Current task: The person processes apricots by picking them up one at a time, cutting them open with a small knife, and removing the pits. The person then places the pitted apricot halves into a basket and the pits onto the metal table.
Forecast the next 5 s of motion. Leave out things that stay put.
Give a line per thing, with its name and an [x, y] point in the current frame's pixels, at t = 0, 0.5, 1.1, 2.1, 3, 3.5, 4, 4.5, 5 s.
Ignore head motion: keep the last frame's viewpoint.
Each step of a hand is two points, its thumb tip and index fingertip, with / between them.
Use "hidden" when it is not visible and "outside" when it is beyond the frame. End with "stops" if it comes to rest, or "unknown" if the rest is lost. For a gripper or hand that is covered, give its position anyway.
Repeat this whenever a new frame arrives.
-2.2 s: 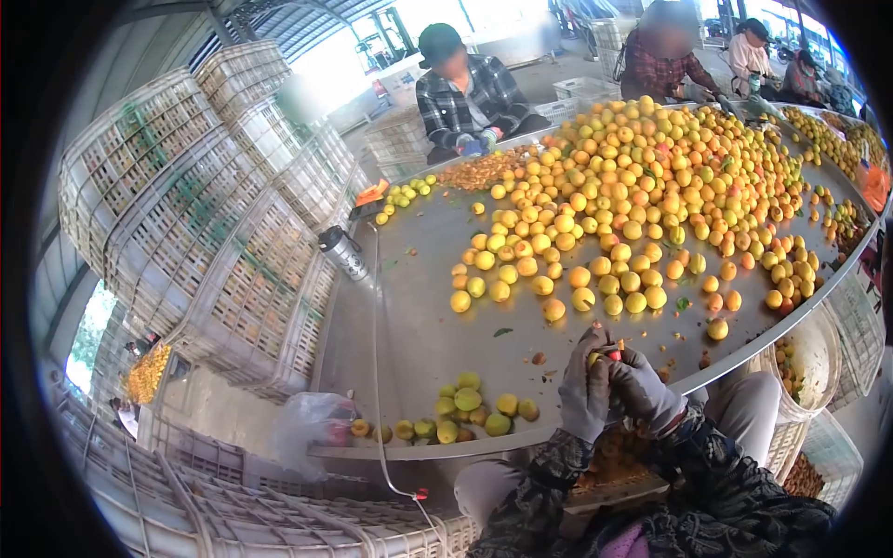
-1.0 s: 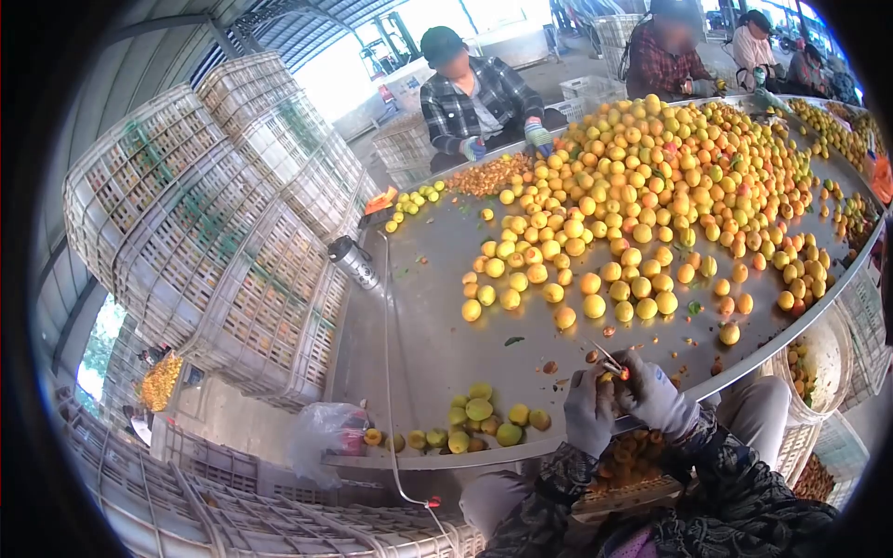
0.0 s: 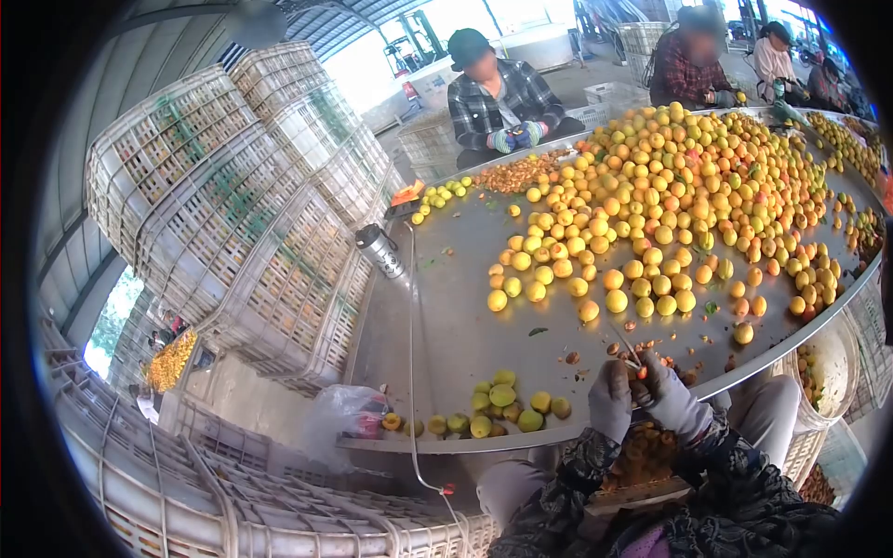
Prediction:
small curved knife with red handle: [633, 361] [664, 331] [737, 313] [640, 350] [623, 358] [633, 359] [626, 378] [639, 376] [641, 384]
yellow apricot: [744, 333] [744, 333] hidden [617, 366] [613, 374] [594, 360] [602, 371] [613, 368] [617, 372]
left hand: [625, 369]/[626, 363] [623, 366]/[645, 389] [669, 413]/[669, 406] [599, 351]/[626, 343] [614, 354]/[618, 355] [560, 348]/[599, 341] [574, 356]/[613, 354] [612, 370]/[619, 348] [621, 371]/[626, 354]
right hand: [633, 382]/[629, 359] [659, 354]/[646, 350] [740, 336]/[745, 321] [655, 372]/[635, 365] [631, 377]/[637, 362] [639, 372]/[644, 363] [625, 393]/[624, 374] [638, 390]/[639, 378] [636, 390]/[625, 390]

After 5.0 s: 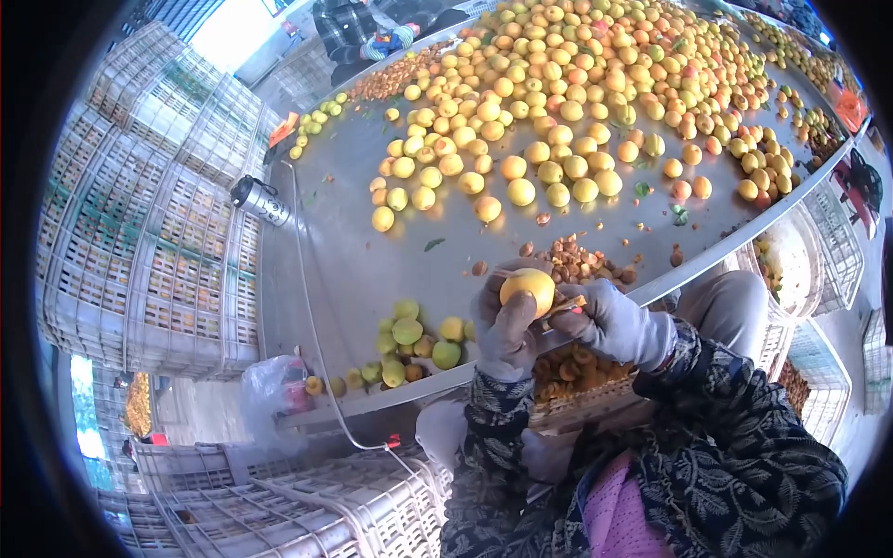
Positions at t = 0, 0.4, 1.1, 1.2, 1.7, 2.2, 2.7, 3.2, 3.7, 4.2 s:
small curved knife with red handle: [564, 306] [566, 297] [570, 302] [574, 301] [582, 229] [559, 213] [552, 252] [595, 203] [607, 235] [590, 169]
yellow apricot: [527, 292] [531, 281] [531, 288] [531, 296] [526, 291] [542, 274] [535, 283] [528, 291] [597, 295] [546, 305]
left hand: [528, 299]/[534, 269] [535, 294]/[525, 258] [544, 297]/[539, 261] [552, 303]/[544, 268] [561, 297]/[545, 277] [546, 282]/[522, 249] [530, 289]/[526, 269] [504, 280]/[536, 271] [597, 308]/[599, 305] [545, 288]/[545, 274]
right hand: [557, 316]/[544, 313] [559, 321]/[551, 326] [566, 322]/[564, 347] [571, 321]/[571, 338] [575, 259]/[563, 275] [550, 244]/[544, 239] [527, 269]/[538, 268] [575, 227]/[567, 235] [586, 255]/[578, 259] [554, 206]/[548, 219]

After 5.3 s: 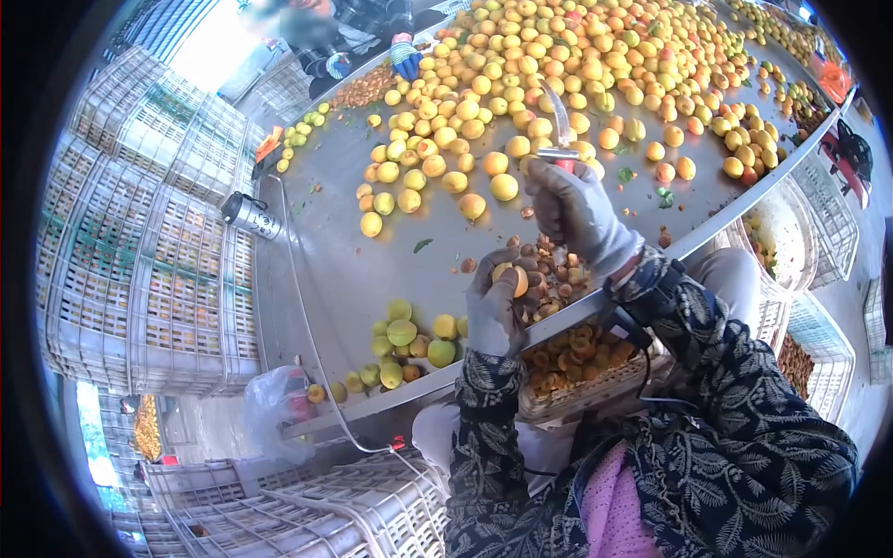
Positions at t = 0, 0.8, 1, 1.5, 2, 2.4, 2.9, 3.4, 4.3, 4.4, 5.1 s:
small curved knife with red handle: [562, 144] [577, 167] [565, 171] [515, 212] [510, 242] [500, 247] [512, 267] [529, 290] [543, 292] [547, 294] [554, 309]
yellow apricot: hidden hidden hidden [493, 255] [495, 265] [489, 268] [489, 264] [498, 289] [502, 279] [503, 288] [510, 303]
left hand: [512, 268]/[518, 254] [546, 271]/[570, 287] [535, 266]/[554, 267] [481, 262]/[486, 231] [472, 267]/[491, 245] [484, 265]/[486, 254] [463, 271]/[495, 250] [507, 306]/[494, 262] [506, 284]/[505, 251] [514, 295]/[508, 262] [523, 315]/[520, 274]
right hand: [537, 162]/[539, 186] [583, 186]/[581, 172] [570, 185]/[570, 169] [504, 230]/[518, 252] [515, 265]/[512, 260] [506, 271]/[512, 264] [521, 288]/[521, 271] [535, 311]/[525, 299] [537, 304]/[528, 308] [540, 313]/[532, 310] [556, 328]/[551, 327]

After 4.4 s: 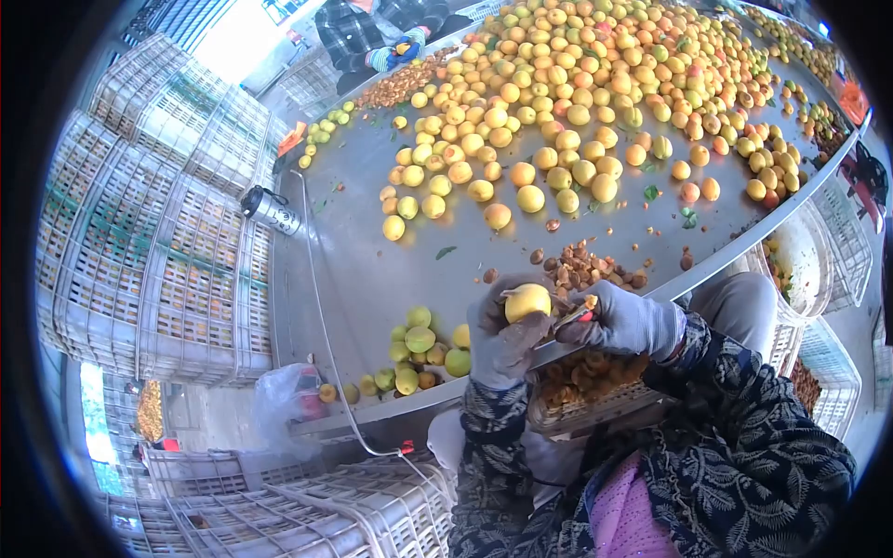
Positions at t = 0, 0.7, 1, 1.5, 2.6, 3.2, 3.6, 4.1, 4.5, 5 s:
small curved knife with red handle: [572, 312] [578, 328] [576, 237] [546, 263] [569, 211] [511, 205] [505, 221] [519, 197] [561, 167] [531, 188]
yellow apricot: [527, 303] [533, 319] [537, 293] hidden [543, 301] hidden hidden hidden [537, 283] hidden
left hand: [542, 313]/[537, 279] [549, 334]/[547, 292] [560, 293]/[540, 273] [538, 289]/[547, 283] [563, 303]/[554, 280] [542, 288]/[521, 271] [566, 313]/[544, 282] [501, 270]/[526, 281] [540, 277]/[546, 267] [546, 283]/[539, 280]
right hand: [564, 331]/[556, 327] [579, 347]/[574, 345] [563, 257]/[550, 269] [545, 271]/[550, 269] [548, 231]/[546, 240] [486, 234]/[488, 246] [492, 264]/[499, 279] [495, 218]/[489, 225] [533, 187]/[529, 203] [518, 202]/[523, 207]

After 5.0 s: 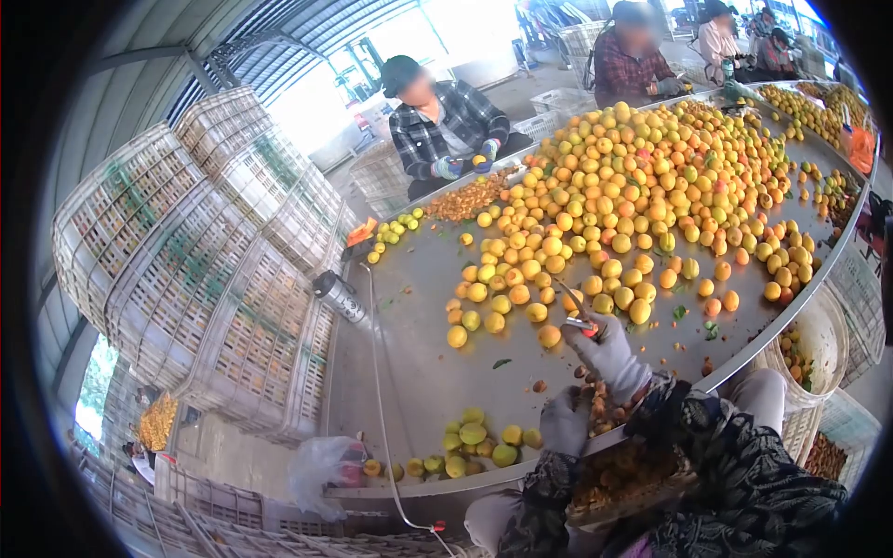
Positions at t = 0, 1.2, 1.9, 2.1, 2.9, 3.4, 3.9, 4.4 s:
small curved knife with red handle: [580, 317] [633, 311] [599, 361] [591, 356] [591, 374] [586, 365] [582, 395] [596, 403]
yellow apricot: [639, 311] hidden [588, 390] [582, 389] [571, 392] [546, 387] [561, 387] [572, 387]
left hand: [587, 392]/[580, 390] [637, 427]/[641, 416] [568, 394]/[576, 365] [577, 395]/[576, 367] [553, 390]/[572, 378] [534, 387]/[541, 374] [538, 392]/[566, 376] [567, 399]/[574, 375]
right hand: [570, 328]/[573, 332] [637, 323]/[638, 307] [599, 389]/[589, 389] [589, 377]/[586, 379] [588, 391]/[585, 388] [590, 388]/[594, 379] [583, 411]/[583, 385] [589, 416]/[580, 412]

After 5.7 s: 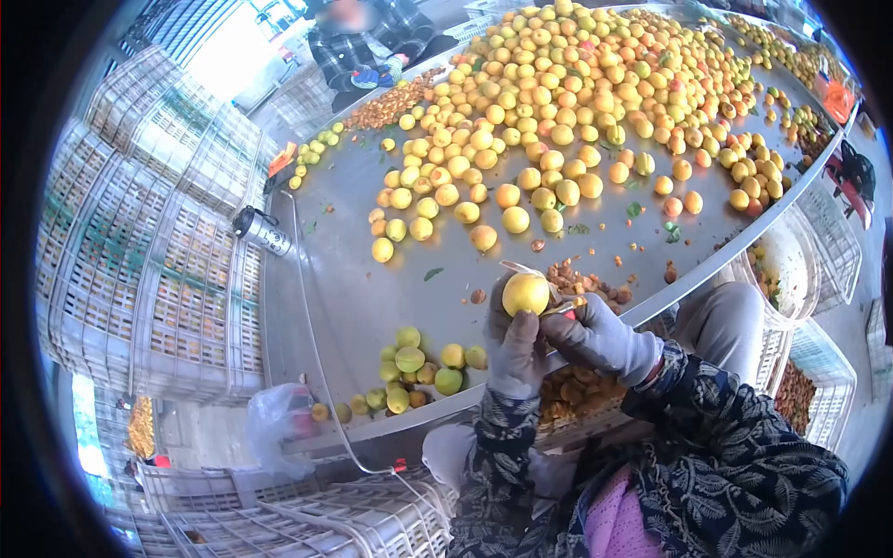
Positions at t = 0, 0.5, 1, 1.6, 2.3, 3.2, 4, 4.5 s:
small curved knife with red handle: [558, 303] [561, 336] [565, 344] [648, 200] [559, 251] [502, 302] [583, 230] [582, 312]
yellow apricot: [526, 294] [521, 324] [516, 335] [526, 315] [544, 305] hidden [556, 340] [542, 333]
left hand: [531, 308]/[526, 280] [548, 341]/[538, 306] [534, 349]/[532, 318] [527, 306]/[527, 291] [555, 314]/[536, 288] [543, 317]/[525, 298] [543, 327]/[566, 323] [535, 319]/[548, 315]
right hand: [547, 328]/[536, 336] [551, 361]/[552, 362] [558, 371]/[558, 369] [632, 206]/[631, 223] [542, 281]/[540, 278] [513, 313]/[521, 301] [561, 261]/[555, 265] [576, 336]/[572, 323]

